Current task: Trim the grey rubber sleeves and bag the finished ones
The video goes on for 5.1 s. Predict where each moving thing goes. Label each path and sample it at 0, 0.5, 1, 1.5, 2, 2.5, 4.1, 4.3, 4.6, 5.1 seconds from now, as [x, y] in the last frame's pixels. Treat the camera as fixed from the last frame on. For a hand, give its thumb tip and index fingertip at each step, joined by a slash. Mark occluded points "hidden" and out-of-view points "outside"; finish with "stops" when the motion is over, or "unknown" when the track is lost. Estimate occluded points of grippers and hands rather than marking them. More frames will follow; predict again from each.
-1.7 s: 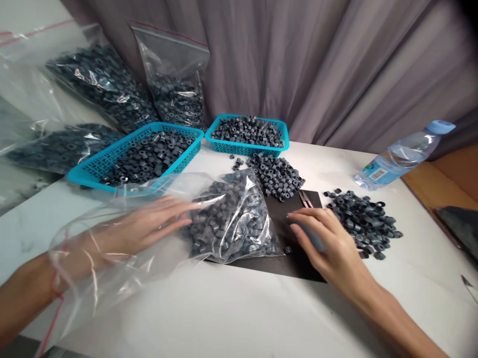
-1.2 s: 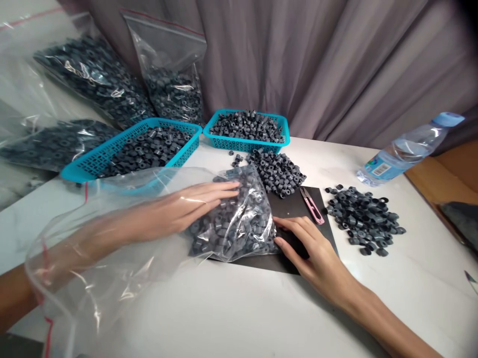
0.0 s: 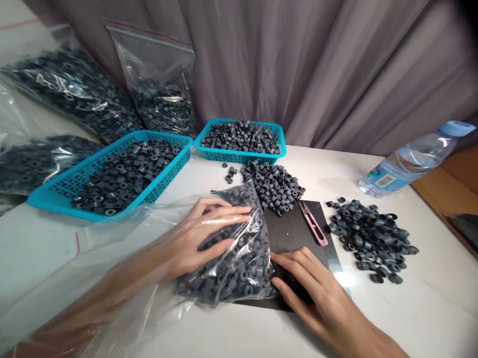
clear zip bag of grey sleeves: [183, 255] [179, 258] [169, 265] [161, 265] [146, 280] [152, 276] [128, 314] [128, 314] [138, 305] [151, 239]
grey rubber sleeve: hidden hidden hidden hidden hidden hidden hidden [230, 325] [270, 267] [288, 253]
left hand: [232, 240]/[250, 218] [233, 221]/[251, 208] [246, 227]/[239, 226] [226, 245]/[230, 243] [219, 264]/[220, 262] [201, 269]/[211, 266] unknown
right hand: [281, 283]/[269, 258] [279, 283]/[268, 258] [278, 282]/[264, 260] [277, 282]/[265, 258] [276, 291]/[264, 272] [275, 296]/[266, 284] [276, 293]/[269, 284] [278, 290]/[272, 280] [280, 290]/[274, 274] [296, 273]/[289, 253]

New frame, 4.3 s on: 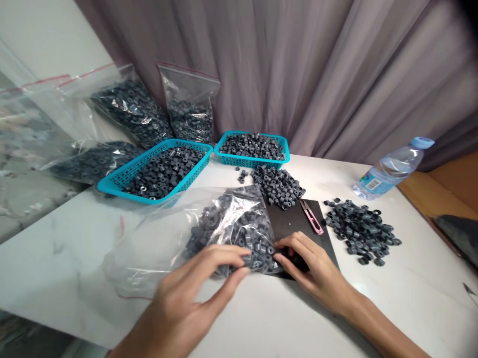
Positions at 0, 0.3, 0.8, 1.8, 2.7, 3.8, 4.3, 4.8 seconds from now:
clear zip bag of grey sleeves: [196, 237] [194, 238] [195, 207] [195, 207] [195, 207] [195, 207] [195, 207] [196, 219]
grey rubber sleeve: hidden hidden [294, 254] hidden hidden [290, 235] hidden hidden
grey rubber sleeve: [247, 261] [275, 234] [288, 227] [291, 234] [287, 233] [282, 225] [265, 228] [130, 225]
left hand: [239, 277]/[250, 267] [272, 241]/[273, 238] [284, 229]/[286, 227] [290, 237]/[287, 231] [282, 224]/[284, 227] [284, 228]/[278, 223] [260, 235]/[256, 227] [120, 222]/[122, 222]
right hand: [280, 258]/[275, 250] [282, 256]/[278, 245] [294, 242]/[289, 228] [297, 241]/[294, 236] [293, 240]/[290, 237] [291, 242]/[290, 234] [291, 246]/[289, 237] [295, 242]/[288, 238]

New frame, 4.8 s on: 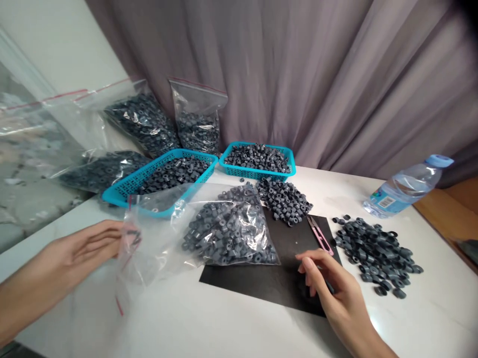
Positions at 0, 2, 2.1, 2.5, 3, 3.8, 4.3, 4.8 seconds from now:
clear zip bag of grey sleeves: [200, 231] [193, 226] [197, 222] [264, 179] [271, 190] [263, 188] [263, 182] [265, 183]
left hand: [125, 236]/[127, 234] [101, 203]/[139, 224] [109, 187]/[144, 212] [175, 180]/[153, 152] [236, 200]/[245, 191] [233, 197]/[241, 187] [235, 199]/[240, 187] [227, 194]/[241, 187]
right hand: [305, 265]/[298, 260] [274, 282]/[265, 267] [244, 288]/[245, 241] [266, 194]/[255, 177] [299, 175]/[285, 168] [297, 176]/[280, 172] [300, 176]/[282, 170] unknown

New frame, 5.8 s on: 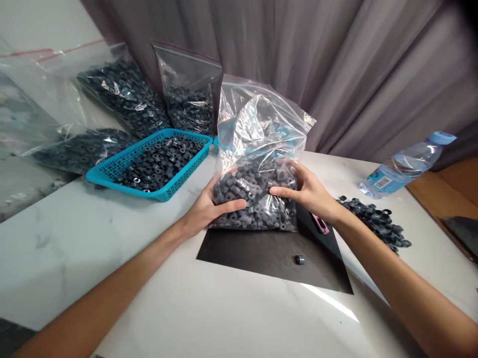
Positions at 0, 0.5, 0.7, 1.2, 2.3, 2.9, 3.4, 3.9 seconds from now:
clear zip bag of grey sleeves: [258, 163] [257, 166] [257, 168] [259, 171] [259, 160] [259, 163] [259, 161] [254, 176]
left hand: [246, 200]/[239, 168] [244, 189]/[237, 176] [245, 189]/[237, 176] [243, 195]/[235, 173] [239, 208]/[238, 166] [242, 207]/[238, 170] [240, 205]/[238, 167] [219, 166]/[211, 139]
right hand: [273, 189]/[274, 161] [269, 185]/[272, 168] [270, 186]/[273, 162] [272, 188]/[274, 160] [280, 187]/[282, 148] [280, 217]/[277, 158] [280, 210]/[278, 154] [312, 145]/[294, 133]

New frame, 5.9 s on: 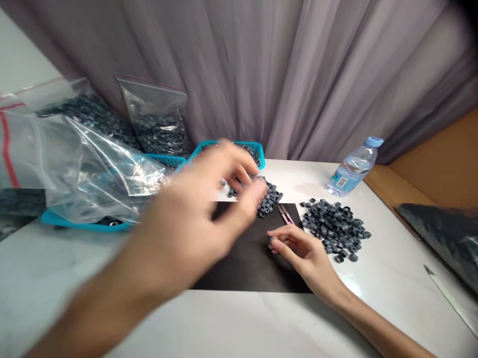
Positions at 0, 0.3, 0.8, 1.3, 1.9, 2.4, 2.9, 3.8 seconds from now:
pink thread snips: [286, 216] [286, 216] [290, 220] [292, 222] [283, 229] [282, 234] [279, 235] [278, 239]
grey rubber sleeve: [271, 242] [270, 242] [266, 243] [266, 245] [263, 240] [260, 236] [259, 236] [260, 240]
right hand: [274, 243]/[269, 238] [276, 243]/[275, 235] [289, 229]/[290, 215] [303, 225]/[298, 224] [287, 231]/[279, 239] [288, 236]/[274, 244] [283, 240]/[273, 241] [286, 247]/[275, 236]

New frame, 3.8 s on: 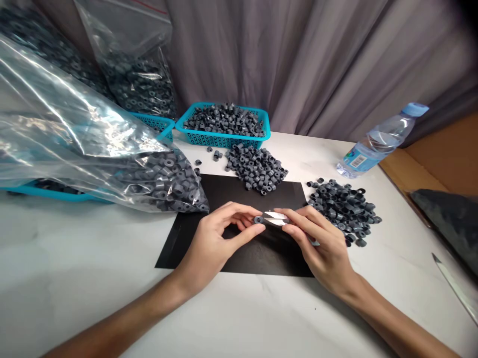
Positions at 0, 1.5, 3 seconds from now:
left hand: [264, 226]/[262, 217] [270, 230]/[268, 223] [272, 233]/[269, 225]
right hand: [287, 229]/[276, 215] [288, 231]/[282, 211] [294, 228]/[289, 210]

